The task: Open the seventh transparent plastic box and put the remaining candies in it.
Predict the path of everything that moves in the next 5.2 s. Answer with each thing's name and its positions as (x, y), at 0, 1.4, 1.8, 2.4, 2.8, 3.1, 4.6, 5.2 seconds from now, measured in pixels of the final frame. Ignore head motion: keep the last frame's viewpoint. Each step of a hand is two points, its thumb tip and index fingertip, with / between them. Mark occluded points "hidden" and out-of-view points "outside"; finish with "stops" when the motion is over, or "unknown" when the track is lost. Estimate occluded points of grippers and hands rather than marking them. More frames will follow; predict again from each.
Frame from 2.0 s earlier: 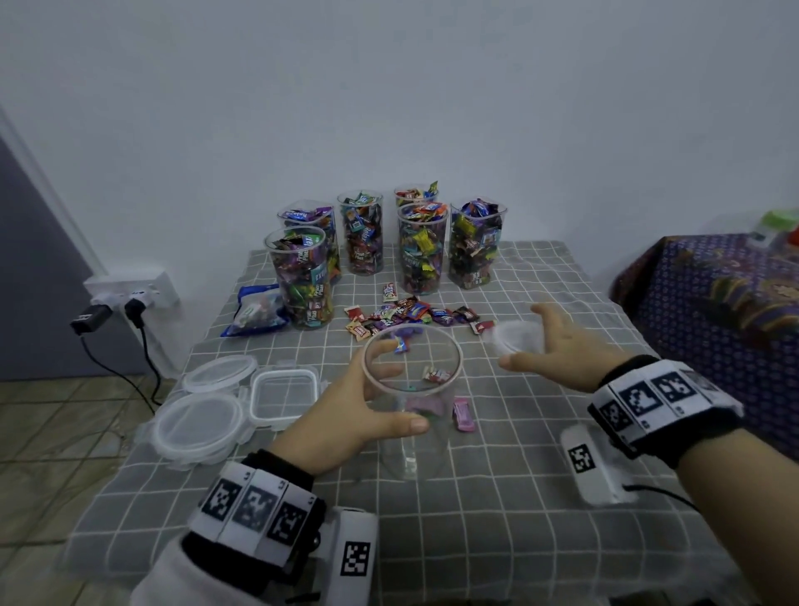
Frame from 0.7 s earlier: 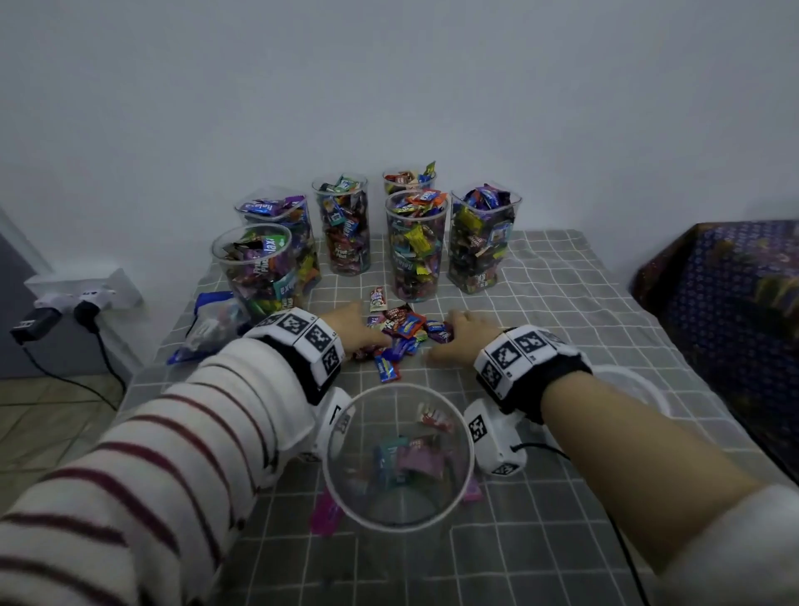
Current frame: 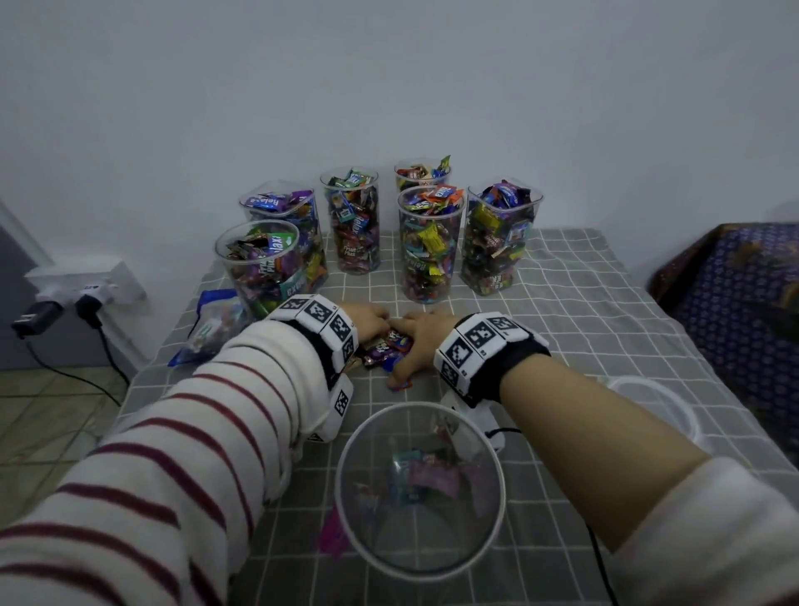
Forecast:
handful of mixed candies with blue and yellow wrappers: (402, 346) (478, 375) (472, 400) (419, 483) outside outside hidden hidden
handful of candies with dark red wrappers: (377, 346) (367, 369) (355, 379) (342, 388) (349, 388) (357, 387) (422, 551) (422, 551)
left hand: (386, 329)/(386, 321) (364, 358)/(354, 373) (350, 363)/(347, 380) (351, 369)/(346, 383) (347, 361)/(352, 372) (371, 336)/(380, 339) (396, 453)/(409, 401) (375, 498)/(394, 434)
right hand: (390, 386)/(384, 321) (464, 371)/(459, 358) (441, 373)/(420, 349) (399, 462)/(353, 412) (417, 484)/(410, 363) outside/(444, 387) (503, 397)/(501, 346) (408, 462)/(414, 397)

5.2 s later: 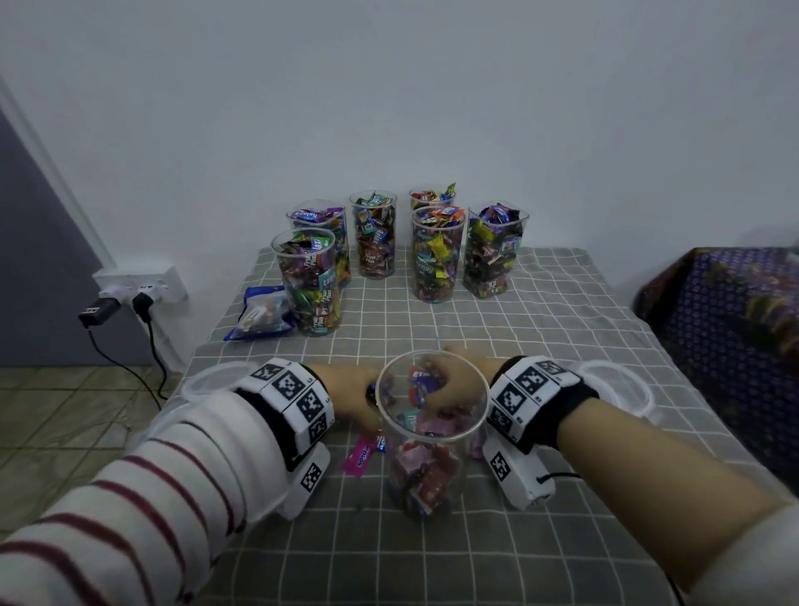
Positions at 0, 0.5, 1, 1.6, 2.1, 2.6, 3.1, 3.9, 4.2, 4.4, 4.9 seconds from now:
handful of candies with purple wrappers: (431, 381) (430, 396) (443, 398) (457, 391) (485, 326) (421, 381) (430, 470) hidden hidden hidden hidden
handful of candies with green Relaxa wrapper: (378, 397) (386, 427) (391, 413) (397, 377) (395, 340) (389, 332) (385, 322) (409, 342) (425, 472) stops
left hand: (388, 439)/(404, 400) (377, 437)/(386, 427) (378, 409)/(382, 417) (390, 370)/(395, 372) (384, 339)/(392, 332) (380, 336)/(393, 323) (372, 318)/(387, 308) (433, 356)/(455, 337) (433, 344)/(458, 342) (387, 334)/(410, 331) (368, 454)/(393, 442)
right hand: (415, 417)/(421, 374) (422, 421)/(419, 394) (444, 393)/(435, 387) (460, 360)/(453, 366) (478, 300)/(466, 303) (414, 373)/(399, 363) (435, 402)/(433, 312) (433, 454)/(443, 345) (430, 452)/(442, 345) (445, 475)/(434, 373) (467, 460)/(424, 382)

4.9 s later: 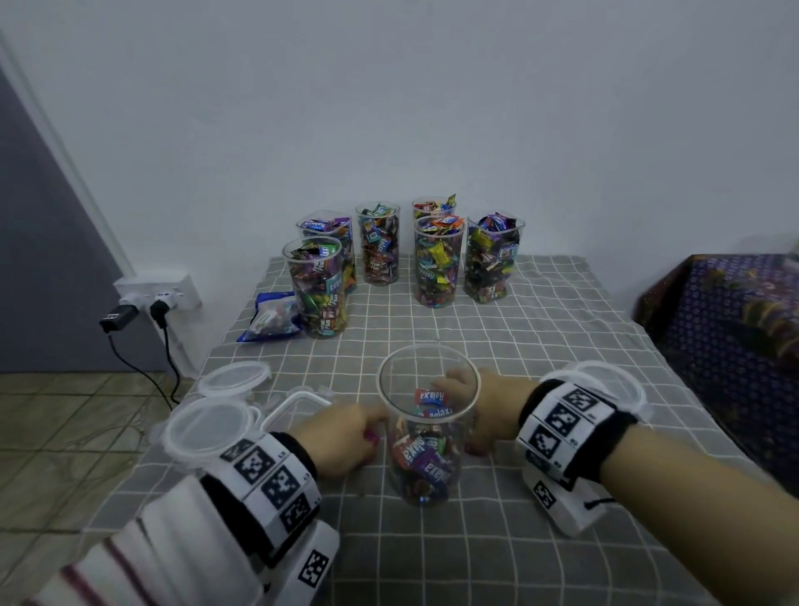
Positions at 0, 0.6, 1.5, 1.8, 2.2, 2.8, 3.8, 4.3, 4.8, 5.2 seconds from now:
clear round plastic container: (427, 421) (427, 421) (427, 421) (427, 421) (426, 420) (413, 423) (370, 403) (407, 390) (432, 391) (433, 392)
pink wrapped candy: (371, 435) (375, 453) (366, 337) (420, 427) hidden hidden hidden hidden hidden hidden
red and blue wrapped candy: (431, 400) (477, 444) (491, 436) (504, 380) (453, 331) hidden hidden hidden hidden hidden
small bunch of green and red candies: hidden hidden (470, 472) (470, 472) (470, 472) (470, 472) (470, 472) (479, 483) (511, 497) (520, 385)
left hand: (371, 445)/(394, 435) (370, 452)/(391, 443) (380, 334)/(382, 315) (420, 358)/(413, 307) (434, 445)/(396, 335) (431, 438)/(401, 359) (374, 419)/(351, 352) (425, 402)/(391, 339) (451, 410)/(419, 342) (450, 410)/(419, 345)
right hand: (465, 453)/(424, 381) (480, 462)/(441, 428) (497, 428)/(493, 432) (513, 377)/(511, 380) (466, 338)/(462, 339) (407, 364)/(381, 354) (443, 441)/(409, 440) (509, 523)/(442, 476) (502, 494)/(482, 485) (518, 386)/(510, 388)

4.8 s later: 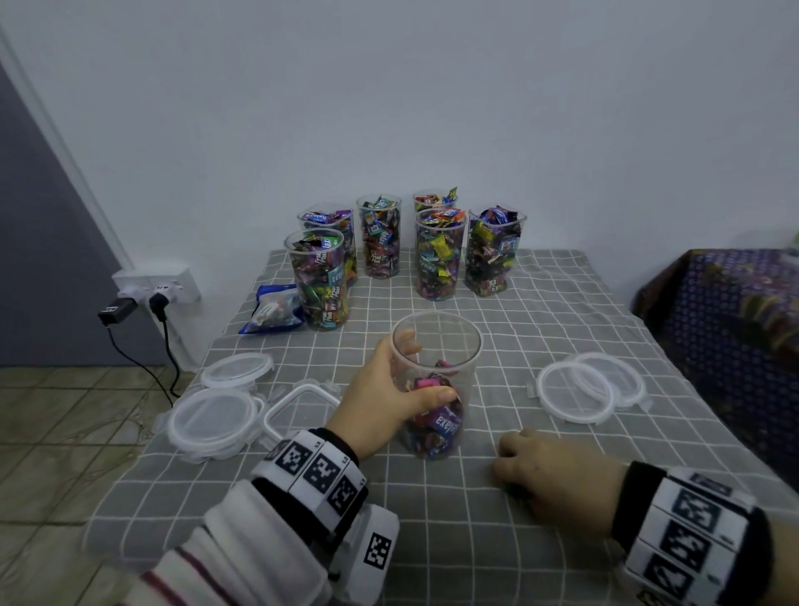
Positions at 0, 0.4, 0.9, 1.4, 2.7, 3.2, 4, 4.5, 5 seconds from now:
clear round plastic container: (434, 382) (434, 383) (431, 388) (431, 384) (401, 332) (397, 321) (399, 331) (447, 376) (451, 364)
blue candy bag: (275, 309) (275, 309) (275, 309) (275, 309) (282, 303) (285, 300) (242, 238) (387, 304) (406, 365)
small bunch of green and red candies: (513, 485) (523, 375) (428, 329) hidden hidden hidden hidden hidden hidden
left hand: (456, 398)/(422, 333) (455, 398)/(423, 335) (456, 397)/(423, 333) (459, 403)/(420, 334) (289, 280)/(259, 282) (288, 299)/(270, 311) (247, 242)/(226, 244) (379, 337)/(371, 299) (392, 394)/(383, 348)
right hand: (504, 482)/(484, 473) (520, 376)/(513, 378) (426, 334)/(416, 325) (402, 359)/(422, 288) (383, 323)/(421, 270) (381, 315)/(412, 266) (377, 324)/(416, 270) (432, 370)/(462, 298) (481, 307)/(474, 329)

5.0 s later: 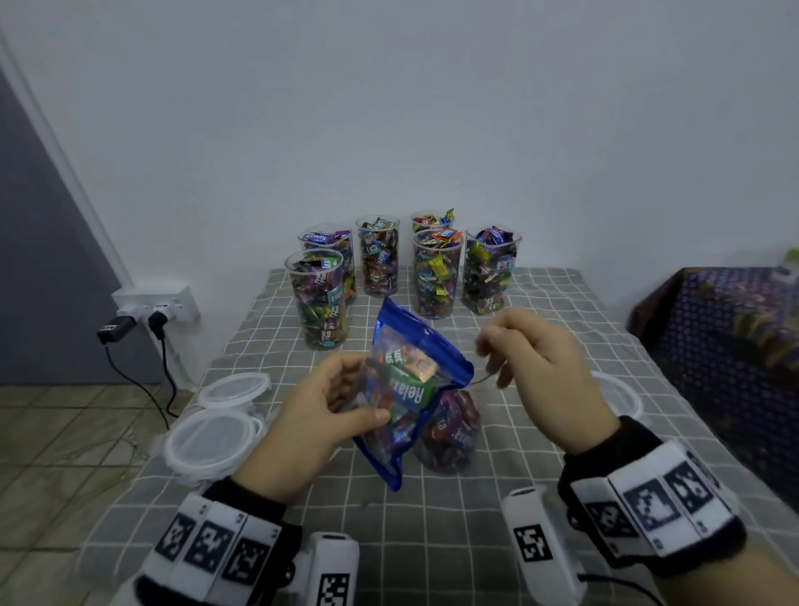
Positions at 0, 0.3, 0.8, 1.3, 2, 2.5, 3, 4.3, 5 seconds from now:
blue candy bag: (406, 389) (385, 420) (372, 445) (370, 445) (364, 449) (369, 449) (372, 452) (360, 468) (300, 382)
left hand: (391, 416)/(383, 370) (367, 445)/(370, 397) (374, 398)/(371, 428) (369, 412)/(369, 436) (360, 419)/(369, 432) (375, 410)/(367, 447) (383, 415)/(384, 445) (373, 475)/(350, 374) (323, 353)/(308, 328)
right hand: (479, 330)/(472, 351) (390, 397)/(407, 413) (373, 410)/(362, 439) (379, 418)/(365, 444) (376, 427)/(372, 449) (368, 420)/(354, 445) (372, 428)/(377, 441) (382, 395)/(399, 420) (347, 393)/(347, 430)

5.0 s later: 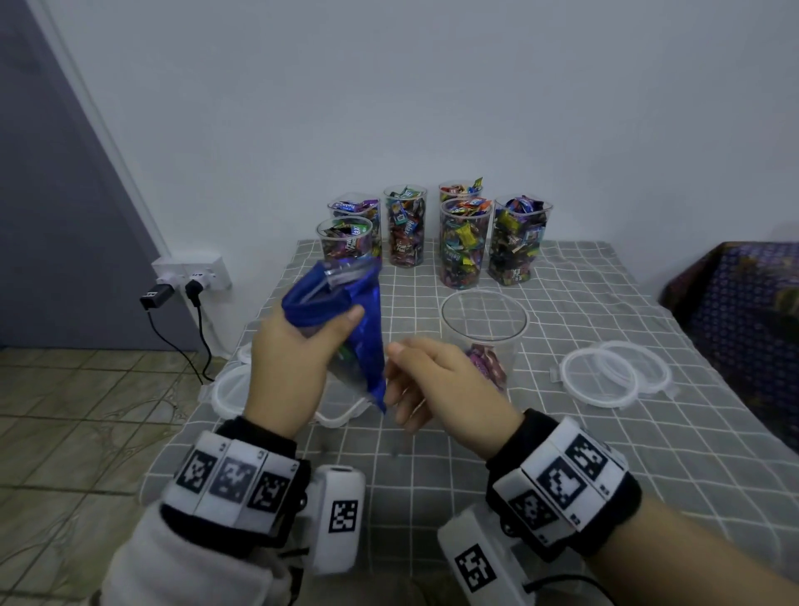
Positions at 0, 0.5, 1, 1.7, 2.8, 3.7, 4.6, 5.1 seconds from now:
blue candy bag: (343, 325) (452, 227) (535, 251) (504, 256) (499, 221) (511, 228) (793, 294) outside
left hand: (361, 303)/(346, 281) (474, 255)/(444, 202) (505, 267)/(484, 241) (505, 298)/(489, 250) (449, 251)/(459, 249) (457, 254)/(468, 260) (667, 448)/(670, 441) (670, 482)/(657, 438)
right hand: (383, 342)/(382, 376) (485, 230)/(436, 242) (536, 254)/(564, 232) (503, 275)/(542, 216) (526, 258)/(519, 262) (506, 272)/(516, 289) (798, 360)/outside outside

